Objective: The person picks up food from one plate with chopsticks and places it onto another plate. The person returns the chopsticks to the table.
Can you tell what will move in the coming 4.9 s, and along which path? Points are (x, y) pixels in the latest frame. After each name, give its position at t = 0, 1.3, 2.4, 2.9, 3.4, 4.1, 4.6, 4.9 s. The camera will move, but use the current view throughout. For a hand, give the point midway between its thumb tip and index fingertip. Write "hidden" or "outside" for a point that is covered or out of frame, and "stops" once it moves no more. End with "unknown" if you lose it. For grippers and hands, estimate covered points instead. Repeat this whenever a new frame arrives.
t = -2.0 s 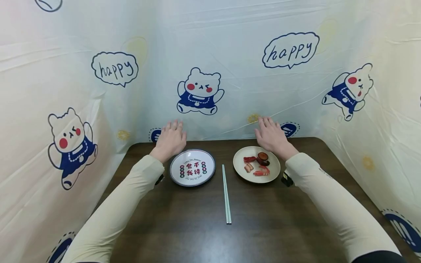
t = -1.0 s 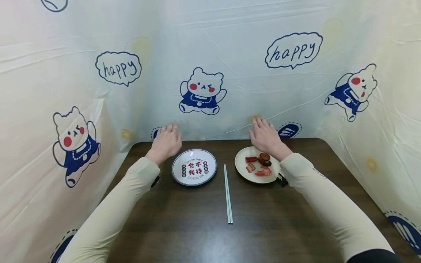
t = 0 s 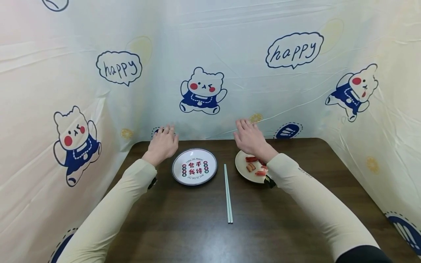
left hand: (168, 131) (163, 139) (160, 150) (163, 157) (164, 161) (168, 163) stops
right hand: (229, 126) (214, 141) (211, 159) (214, 166) (218, 181) (220, 198) (221, 204) (221, 205)

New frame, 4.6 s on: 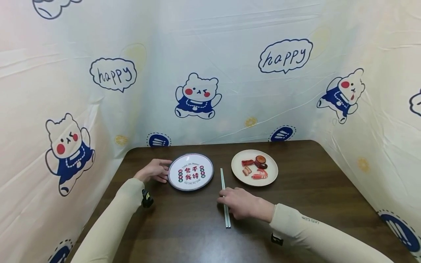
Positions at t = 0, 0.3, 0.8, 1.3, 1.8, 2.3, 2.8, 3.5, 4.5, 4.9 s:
pair of pale green chopsticks: (224, 198) (225, 198) (224, 198) (224, 199) (224, 200) (224, 202) (224, 204) (222, 207) (219, 210) (219, 210)
right hand: (218, 208) (218, 209) (220, 210) (219, 213) (218, 213) (218, 215) (215, 218) (210, 221) (204, 222) (206, 224)

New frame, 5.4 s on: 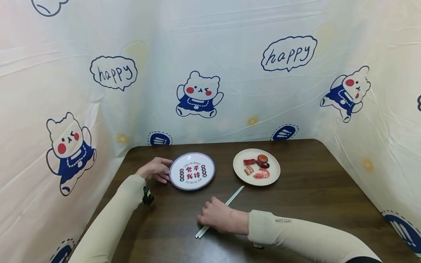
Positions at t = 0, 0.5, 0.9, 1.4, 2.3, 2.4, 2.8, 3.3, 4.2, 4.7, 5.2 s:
pair of pale green chopsticks: (221, 211) (220, 210) (221, 211) (222, 211) (222, 211) (223, 210) (222, 209) (222, 206) (222, 198) (227, 192) (229, 186)
right hand: (202, 223) (202, 222) (202, 223) (206, 225) (206, 226) (206, 226) (208, 226) (210, 221) (210, 202) (213, 188) (218, 182)

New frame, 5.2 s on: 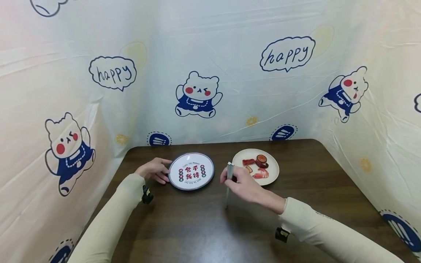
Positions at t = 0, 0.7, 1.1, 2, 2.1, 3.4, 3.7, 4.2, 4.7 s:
pair of pale green chopsticks: (228, 186) (230, 185) (232, 184) (236, 184) (236, 184) (239, 180) (241, 173) (244, 166) (251, 159)
right hand: (217, 182) (215, 179) (216, 180) (221, 181) (221, 181) (226, 177) (230, 168) (234, 161) (242, 152)

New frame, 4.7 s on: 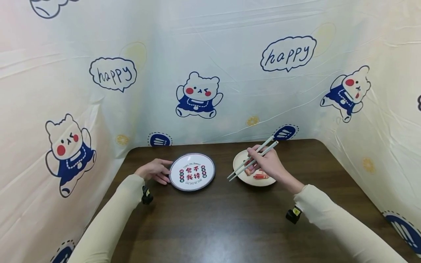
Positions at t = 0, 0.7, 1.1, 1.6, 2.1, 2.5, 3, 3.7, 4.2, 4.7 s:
pair of pale green chopsticks: (252, 159) (261, 152) (263, 150) (266, 149) (271, 148) (273, 149) (277, 149) stops
right hand: (242, 153) (253, 144) (256, 142) (260, 141) (264, 141) (268, 142) (271, 142) (271, 139) stops

